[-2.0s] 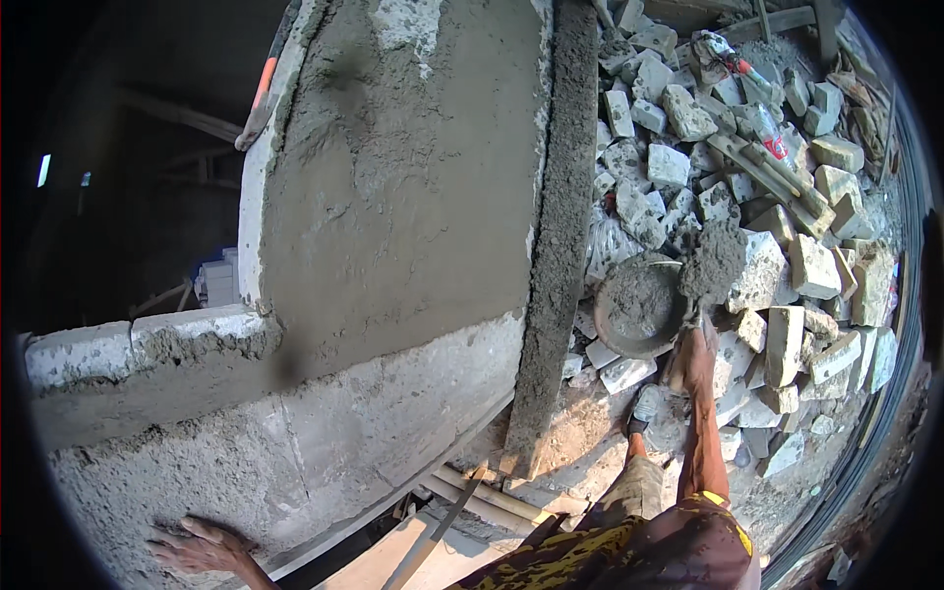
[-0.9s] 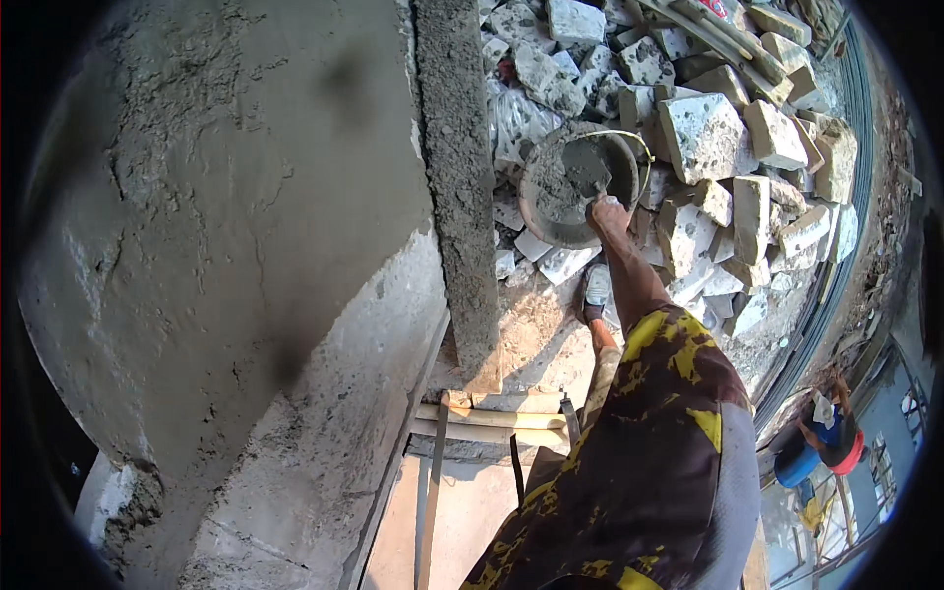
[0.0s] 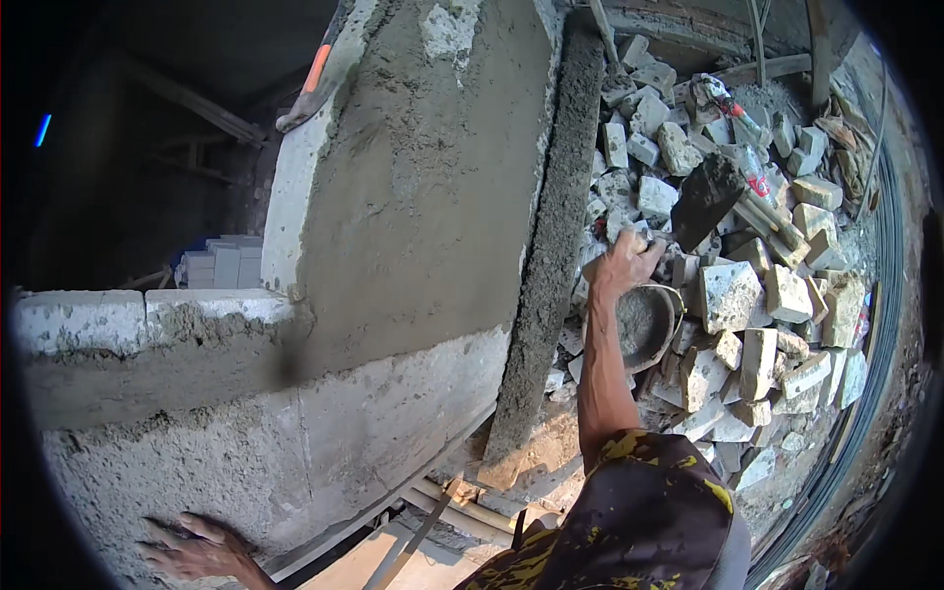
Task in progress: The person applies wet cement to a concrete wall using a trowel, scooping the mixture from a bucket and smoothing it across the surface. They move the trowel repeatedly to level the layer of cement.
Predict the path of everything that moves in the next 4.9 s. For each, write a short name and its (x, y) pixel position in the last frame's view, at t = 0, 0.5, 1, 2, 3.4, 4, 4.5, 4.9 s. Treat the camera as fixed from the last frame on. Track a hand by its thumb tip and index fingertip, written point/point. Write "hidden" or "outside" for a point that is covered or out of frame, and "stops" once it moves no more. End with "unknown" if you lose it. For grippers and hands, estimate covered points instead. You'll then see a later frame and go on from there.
steel trowel with wooden handle: (687, 221) (511, 190) (424, 89) (420, 206) (421, 134) (357, 274) (408, 289) (640, 350)
right hand: (628, 226)/(641, 231) (519, 196)/(507, 207) (433, 92)/(428, 110) (427, 219)/(421, 244) (422, 159)/(439, 164) (374, 291)/(391, 302) (424, 308)/(435, 317) (637, 368)/(646, 359)

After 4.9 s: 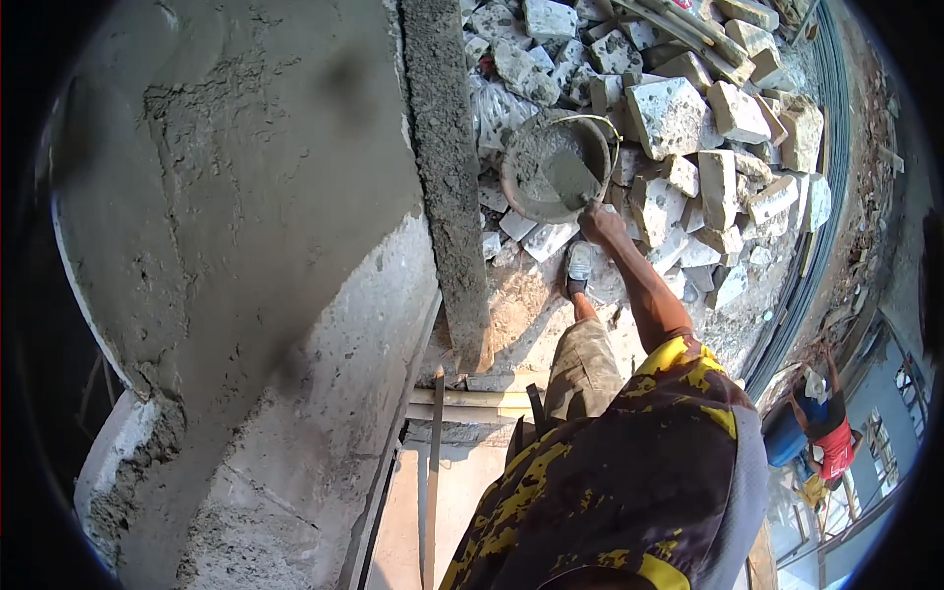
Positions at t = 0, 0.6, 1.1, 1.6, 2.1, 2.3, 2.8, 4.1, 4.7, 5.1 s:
steel trowel with wooden handle: (578, 192) (548, 188) (565, 142) (364, 137) (245, 95) (212, 125) (291, 207) (102, 121) (239, 485) (538, 197)
right hand: (581, 213)/(587, 201) (565, 219)/(567, 214) (514, 183)/(534, 178) (373, 130)/(365, 148) (260, 100)/(261, 131) (226, 138)/(244, 167) (297, 210)/(305, 236) (113, 123)/(130, 161) (278, 495)/(314, 495) (554, 227)/(552, 236)

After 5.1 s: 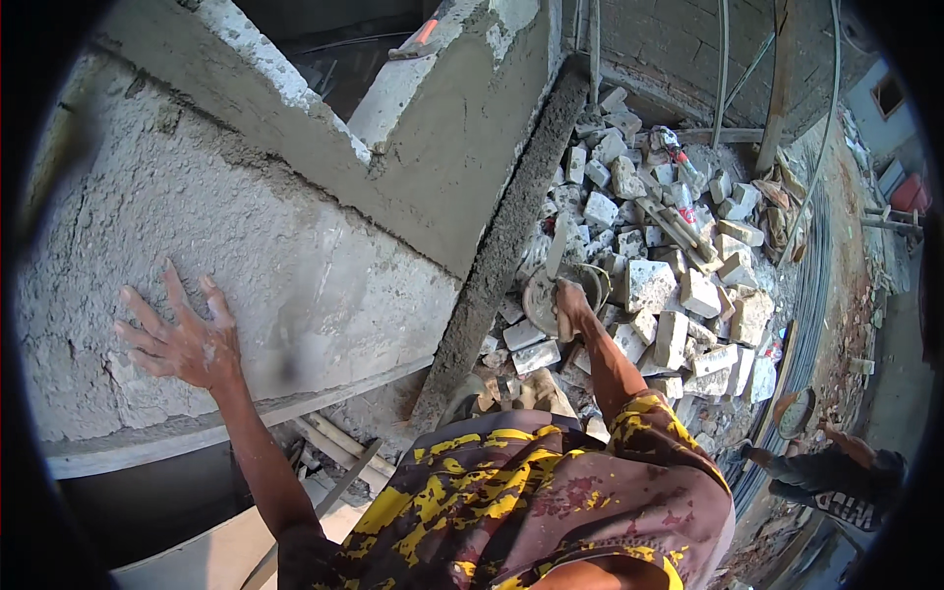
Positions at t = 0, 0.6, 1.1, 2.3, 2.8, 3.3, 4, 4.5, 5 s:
steel trowel with wooden handle: (555, 265) (599, 423) (569, 464) (571, 488) (608, 454) (614, 399) (581, 313) (567, 326) (542, 318)
left hand: (203, 278)/(168, 262) (200, 305)/(185, 287) (417, 221)/(436, 205) (464, 342)/(469, 348) (418, 329)/(423, 322) (383, 203)/(395, 180) (390, 24)/(387, 31) (354, 8)/(344, 16) (382, 8)/(376, 6)
right hand: (556, 284)/(552, 294) (602, 425)/(599, 427) (558, 471)/(557, 471) (542, 497)/(542, 496) (588, 468)/(584, 474) (598, 424)/(600, 425) (576, 324)/(576, 328) (563, 342)/(566, 340) (534, 331)/(541, 330)

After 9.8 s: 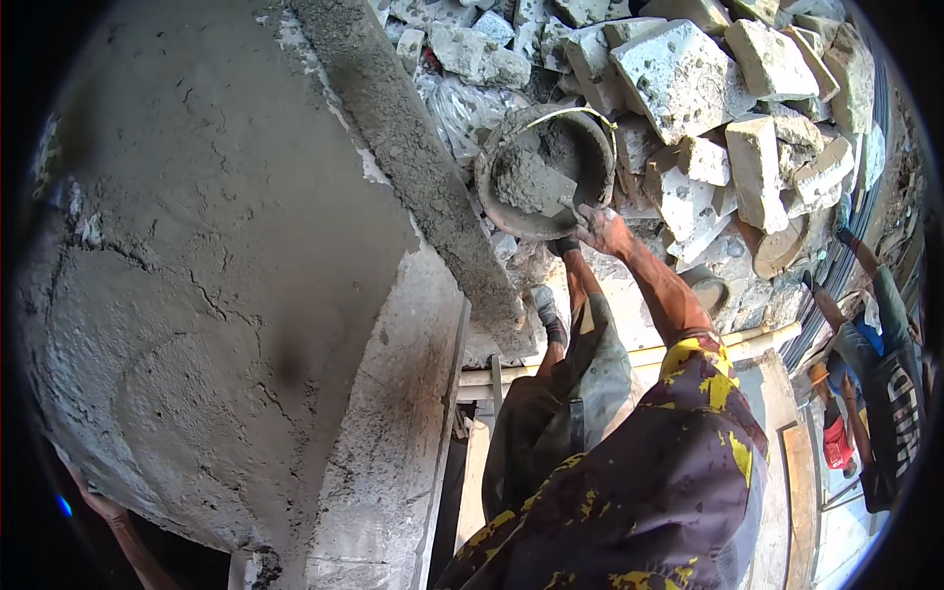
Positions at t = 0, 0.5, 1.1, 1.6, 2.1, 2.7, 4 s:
steel trowel with wooden handle: (553, 198) (660, 42) (343, 274) (569, 155) (550, 191) hidden hidden
right hand: (577, 231)/(581, 216) (668, 142)/(652, 139) (371, 333)/(381, 315) (569, 184)/(575, 185) (576, 216)/(574, 215) outside unknown

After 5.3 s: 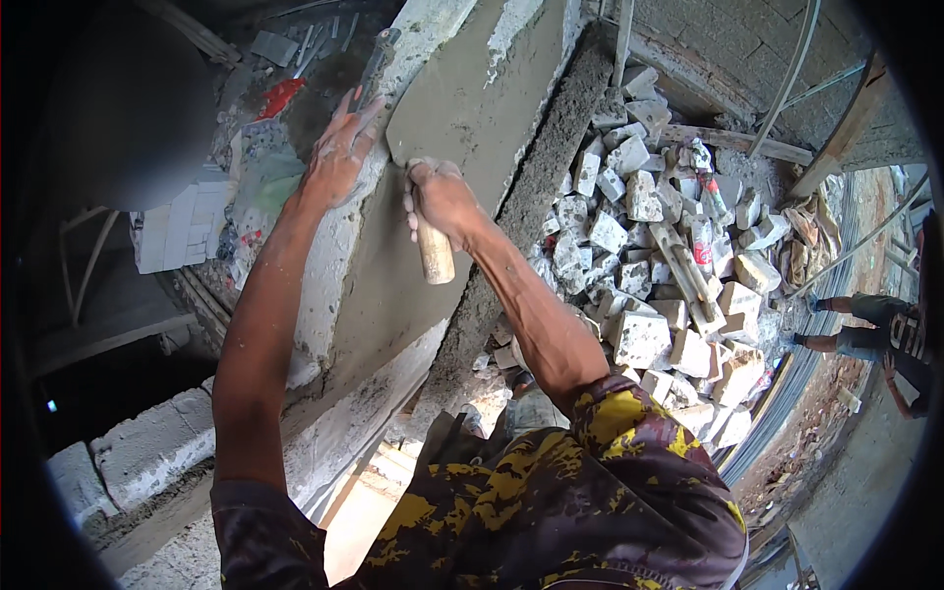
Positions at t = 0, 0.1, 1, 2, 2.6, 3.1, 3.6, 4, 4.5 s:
steel trowel with wooden handle: (413, 153) (401, 174) (467, 161) (472, 147) (415, 148) (432, 211) (400, 235) (565, 363) (530, 340)
right hand: (418, 168)/(414, 186) (405, 193)/(402, 213) (468, 172)/(466, 187) (467, 161)/(466, 177) (428, 168)/(425, 186) (446, 233)/(445, 250) (408, 266)/(408, 265) (557, 379)/(559, 384) (520, 359)/(524, 359)

